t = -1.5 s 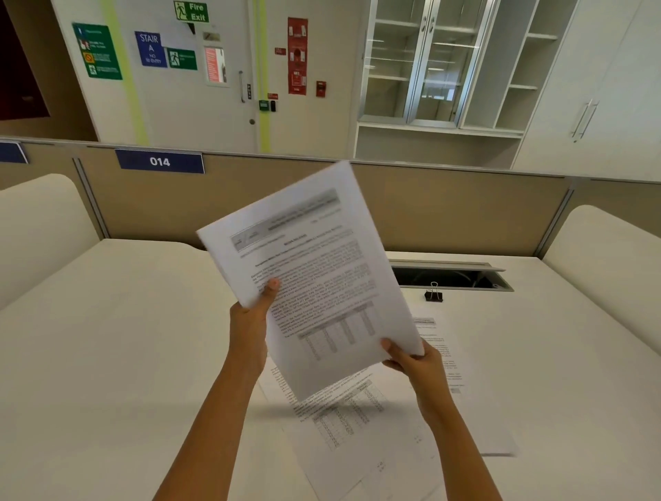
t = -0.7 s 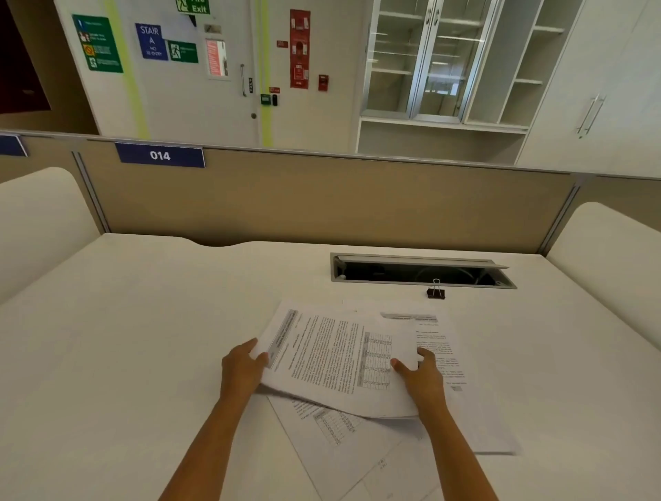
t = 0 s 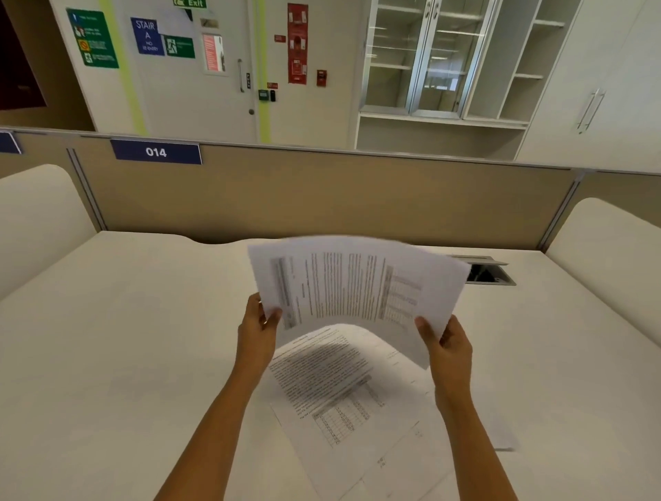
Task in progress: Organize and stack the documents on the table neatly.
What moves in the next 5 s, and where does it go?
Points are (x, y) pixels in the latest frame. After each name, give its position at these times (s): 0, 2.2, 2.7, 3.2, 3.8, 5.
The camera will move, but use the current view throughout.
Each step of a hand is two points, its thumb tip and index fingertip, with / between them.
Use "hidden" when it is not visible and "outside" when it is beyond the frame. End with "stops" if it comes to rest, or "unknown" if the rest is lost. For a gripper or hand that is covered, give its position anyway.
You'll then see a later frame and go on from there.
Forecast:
stack of printed papers: (353, 291) hidden hidden (259, 331) (255, 323) (311, 366)
loose printed sheets: (367, 413) (366, 388) (385, 399) (379, 402) (377, 406) (418, 385)
right hand: (417, 319)/(422, 311) (420, 382)/(428, 380) (428, 417)/(456, 387) (418, 417)/(444, 391) (420, 421)/(436, 408) (375, 373)/(387, 354)

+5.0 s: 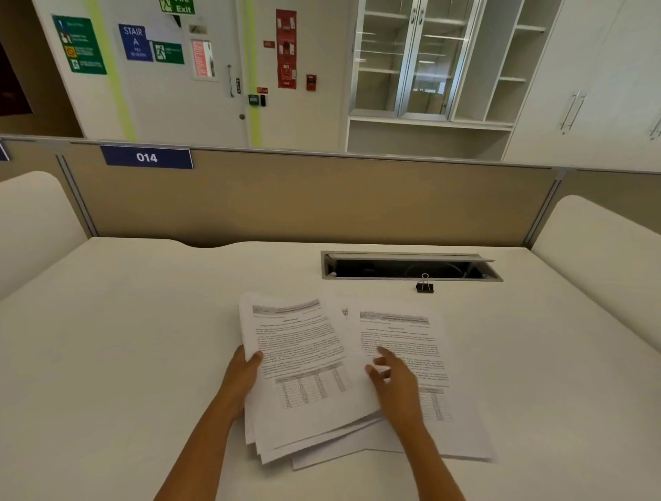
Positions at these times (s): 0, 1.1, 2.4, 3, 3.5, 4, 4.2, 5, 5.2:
stack of printed papers: (305, 364) (238, 319) (257, 315) (256, 312) (308, 355) (314, 373) (281, 399) (329, 350) (343, 299)
loose printed sheets: (408, 377) (348, 361) (327, 383) (338, 372) (463, 260) (432, 274) (362, 321) hidden hidden
left hand: (262, 348)/(259, 342) (223, 351)/(230, 342) (244, 343)/(250, 335) (240, 343)/(243, 333) (268, 344)/(268, 334) (276, 346)/(276, 339) (276, 345)/(273, 337) (288, 332)/(287, 316) (300, 295)/(294, 279)
right hand: (367, 369)/(378, 350) (397, 361)/(399, 348) (359, 358)/(378, 346) (371, 357)/(371, 344) (519, 261)/(519, 252) (485, 262)/(483, 252) (402, 309)/(410, 298) (365, 336)/(366, 332) (381, 306)/(383, 296)

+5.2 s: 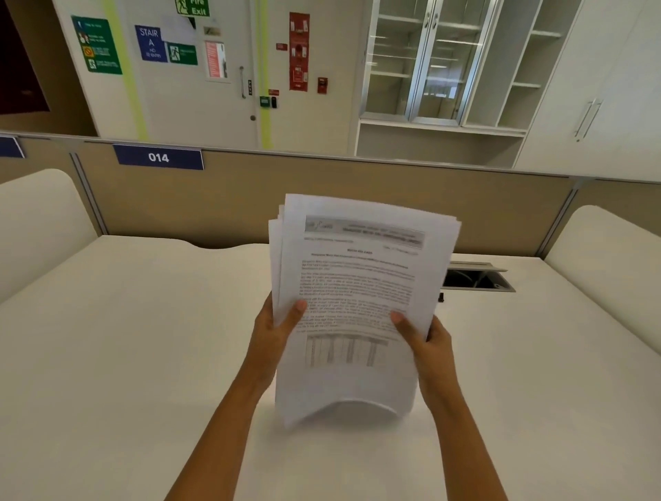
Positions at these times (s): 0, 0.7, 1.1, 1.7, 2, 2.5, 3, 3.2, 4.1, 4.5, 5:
stack of printed papers: (353, 308) (356, 317) (355, 322) (357, 326) (357, 327) (357, 320) (354, 302) (324, 275) (345, 362) (342, 363) (362, 312)
left hand: (310, 303)/(303, 286) (276, 227)/(312, 247) (287, 225)/(304, 265) (295, 240)/(302, 266) (300, 233)/(307, 261) (326, 305)/(327, 292) (317, 309)/(320, 304) (305, 299)/(301, 284) (274, 357)/(259, 345) (267, 345)/(265, 351) (303, 312)/(298, 294)
right hand: (392, 317)/(394, 306) (468, 243)/(433, 258) (441, 245)/(429, 262) (438, 245)/(431, 261) (437, 242)/(429, 262) (387, 323)/(390, 309) (379, 340)/(379, 328) (392, 331)/(395, 317) (404, 365)/(424, 355) (406, 373)/(415, 364) (420, 327)/(428, 316)

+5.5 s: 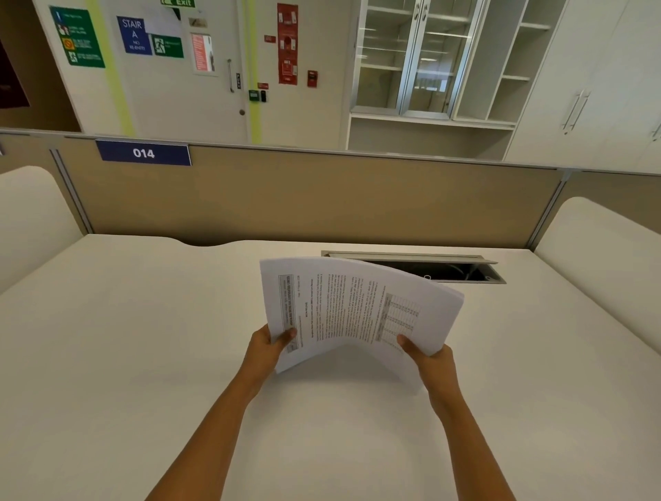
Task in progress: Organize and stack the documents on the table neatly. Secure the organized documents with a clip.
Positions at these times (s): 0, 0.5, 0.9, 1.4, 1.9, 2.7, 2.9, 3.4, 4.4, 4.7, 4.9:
stack of printed papers: (354, 313) (365, 311) (347, 306) (340, 299) (358, 303) (343, 327) (339, 330) (334, 336) (333, 340) (335, 349) (337, 353)
black binder clip: (427, 289) (427, 289) (427, 289) (427, 289) (427, 289) (427, 289) (427, 289) (427, 289) (417, 287) (395, 282) (362, 307)
left hand: (295, 328)/(293, 311) (278, 303)/(279, 299) (326, 321)/(324, 309) (303, 301)/(306, 284) (324, 315)/(327, 302) (317, 328)/(318, 320) (297, 312)/(304, 313) (286, 308)/(289, 307) (287, 308)/(295, 310) (287, 314)/(294, 315) (287, 320)/(294, 318)
right hand: (399, 337)/(407, 325) (395, 351)/(402, 336) (354, 355)/(363, 349) (400, 331)/(402, 309) (379, 331)/(380, 311) (370, 337)/(373, 323) (365, 342)/(368, 330) (361, 340)/(369, 326) (422, 276)/(423, 277) (402, 275)/(402, 278) (367, 304)/(369, 306)

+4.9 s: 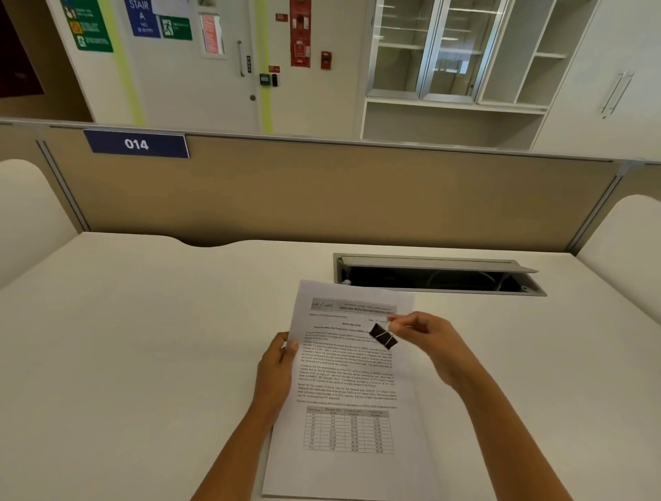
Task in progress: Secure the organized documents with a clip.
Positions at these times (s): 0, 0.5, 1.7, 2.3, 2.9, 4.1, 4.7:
stack of printed papers: (351, 382) (352, 406) (349, 413) (349, 417) (347, 408) (313, 325) (288, 290)
black binder clip: (383, 336) (358, 378) (330, 320) (328, 330) (302, 303) (274, 263) (257, 237)
left hand: (294, 341)/(302, 338) (287, 364)/(298, 356) (293, 372)/(301, 366) (299, 374)/(306, 370) (288, 365)/(298, 358) (254, 354)/(259, 338) (238, 306)/(237, 297)
right hand: (388, 329)/(390, 330) (362, 391)/(365, 351) (342, 318)/(341, 293) (339, 327)/(338, 300) (386, 297)/(417, 259) (359, 344)/(371, 321) (330, 309)/(344, 292)

